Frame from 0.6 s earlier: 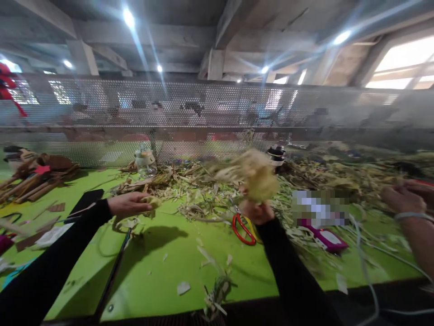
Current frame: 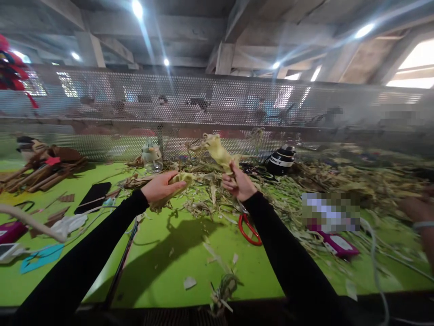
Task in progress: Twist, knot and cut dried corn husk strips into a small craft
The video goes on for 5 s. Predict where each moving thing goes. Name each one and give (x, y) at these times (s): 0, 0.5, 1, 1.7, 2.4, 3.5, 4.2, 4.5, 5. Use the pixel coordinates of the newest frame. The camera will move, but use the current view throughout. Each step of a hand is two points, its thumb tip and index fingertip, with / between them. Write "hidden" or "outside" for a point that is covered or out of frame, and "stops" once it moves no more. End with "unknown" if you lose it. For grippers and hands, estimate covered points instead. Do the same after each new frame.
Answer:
long pale corn husk strip: (173, 188) (191, 192) (197, 201) (192, 208) (192, 206) (195, 194) (200, 212) (205, 228) (212, 231)
bunch of yellowish corn husks: (218, 154) (202, 181) (205, 186) (195, 187) (193, 185) (187, 179) stops
left hand: (183, 182)/(181, 182) (193, 194)/(201, 195) (207, 197)/(200, 189) (200, 197)/(199, 196) (203, 203)/(200, 201) unknown
right hand: (226, 161)/(224, 173) (202, 185)/(195, 193) (214, 189)/(212, 195) (205, 196)/(207, 202) (199, 207)/(201, 211) (198, 203)/(198, 219) (201, 202)/(203, 209) (204, 198)/(206, 204) (205, 198)/(207, 205)

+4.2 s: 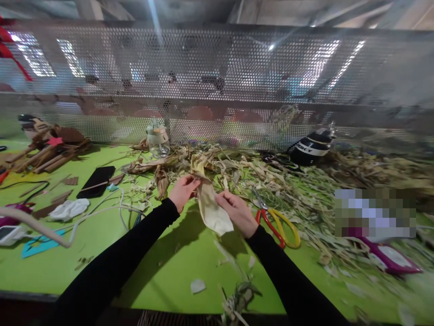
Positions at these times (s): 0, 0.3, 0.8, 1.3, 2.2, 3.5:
long pale corn husk strip: (212, 206) (218, 226) (226, 231) (219, 227) (219, 211) (217, 204)
left hand: (205, 182)/(203, 183) (216, 193)/(214, 198) (218, 194)/(217, 200) (219, 195)/(219, 195) (217, 197)/(213, 197) (220, 200)/(216, 200)
right hand: (214, 196)/(216, 203) (219, 192)/(220, 198) (219, 191)/(221, 199) (221, 190)/(219, 195) stops

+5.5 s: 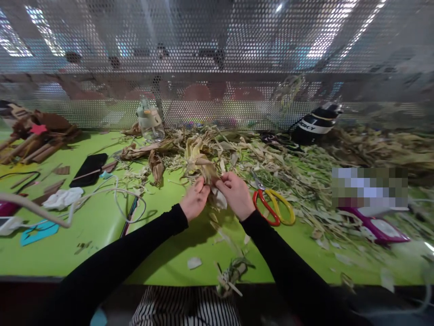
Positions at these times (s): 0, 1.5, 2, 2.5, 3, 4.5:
long pale corn husk strip: (212, 184) (205, 186) (205, 185) (201, 181) (194, 181) (205, 188)
right hand: (213, 180)/(220, 184) (205, 189)/(207, 191) (207, 188)/(208, 192) (204, 187)/(205, 190) (199, 193)/(198, 194) (208, 191)/(206, 191)

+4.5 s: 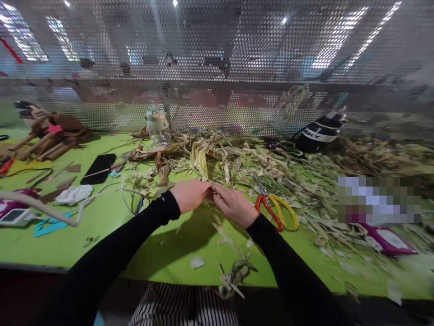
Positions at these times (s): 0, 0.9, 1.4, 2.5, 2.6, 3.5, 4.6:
long pale corn husk strip: (209, 190) (211, 186) (212, 185) (211, 180) (211, 179) (214, 192) (214, 197)
red and yellow handled scissors: (274, 208) (274, 208) (274, 208) (272, 225) (270, 222) (264, 227) (262, 230)
left hand: (209, 190)/(210, 191) (217, 186)/(213, 194) (216, 184)/(213, 190) (214, 179)/(214, 186) (214, 179)/(214, 187) (219, 189)/(217, 196) (224, 192)/(224, 200)
right hand: (213, 194)/(210, 193) (220, 182)/(222, 183) (233, 183)/(235, 182) (258, 228)/(258, 214) (253, 226)/(252, 210) (245, 225)/(262, 225) (249, 231)/(262, 226)

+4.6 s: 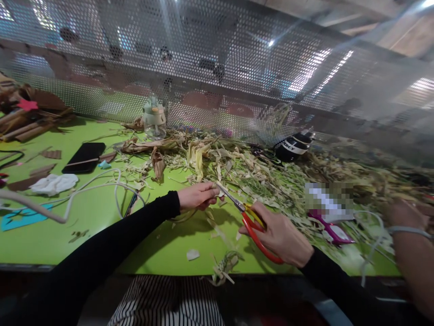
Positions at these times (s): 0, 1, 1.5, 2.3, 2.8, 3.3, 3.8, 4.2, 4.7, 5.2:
long pale corn husk strip: (213, 194) (200, 183) (207, 178) (210, 206) (208, 202) (212, 200) (224, 207) (219, 202) (215, 200) (215, 201)
red and yellow handled scissors: (252, 225) (265, 214) stops
left hand: (222, 190)/(221, 198) (206, 155)/(214, 158) (204, 149)/(214, 151) (217, 194)/(210, 195) (206, 184)/(203, 189) (210, 192)/(204, 191) (219, 194)/(224, 192) (215, 181)/(214, 182) (221, 192)/(210, 196) (222, 197)/(214, 200)
right hand: (241, 226)/(252, 222) (205, 181)/(203, 184) (207, 184)/(205, 193) (214, 178)/(213, 184) (209, 185)/(209, 188) (212, 188)/(215, 190) (220, 202)/(215, 203) (215, 186)/(215, 187) (217, 182)/(219, 185) (218, 182)/(219, 184)

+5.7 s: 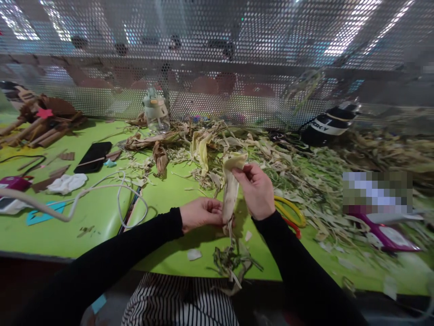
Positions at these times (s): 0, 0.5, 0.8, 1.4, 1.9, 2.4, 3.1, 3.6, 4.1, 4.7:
long pale corn husk strip: (231, 192) (231, 189) (226, 194) (207, 184) (209, 187) (210, 187) (210, 188) (201, 180) (193, 172) (209, 185)
left hand: (236, 221)/(230, 219) (230, 223)/(224, 217) (232, 208)/(227, 204) (212, 179)/(210, 182) (216, 183)/(212, 184) (213, 183)/(213, 185) (212, 184)/(211, 188) unknown
right hand: (232, 168)/(236, 171) (233, 168)/(238, 174) (228, 171)/(233, 174) (212, 186)/(215, 189) (212, 193)/(216, 196) (212, 192)/(216, 195) (212, 195)/(213, 198) (227, 192)/(230, 195) unknown

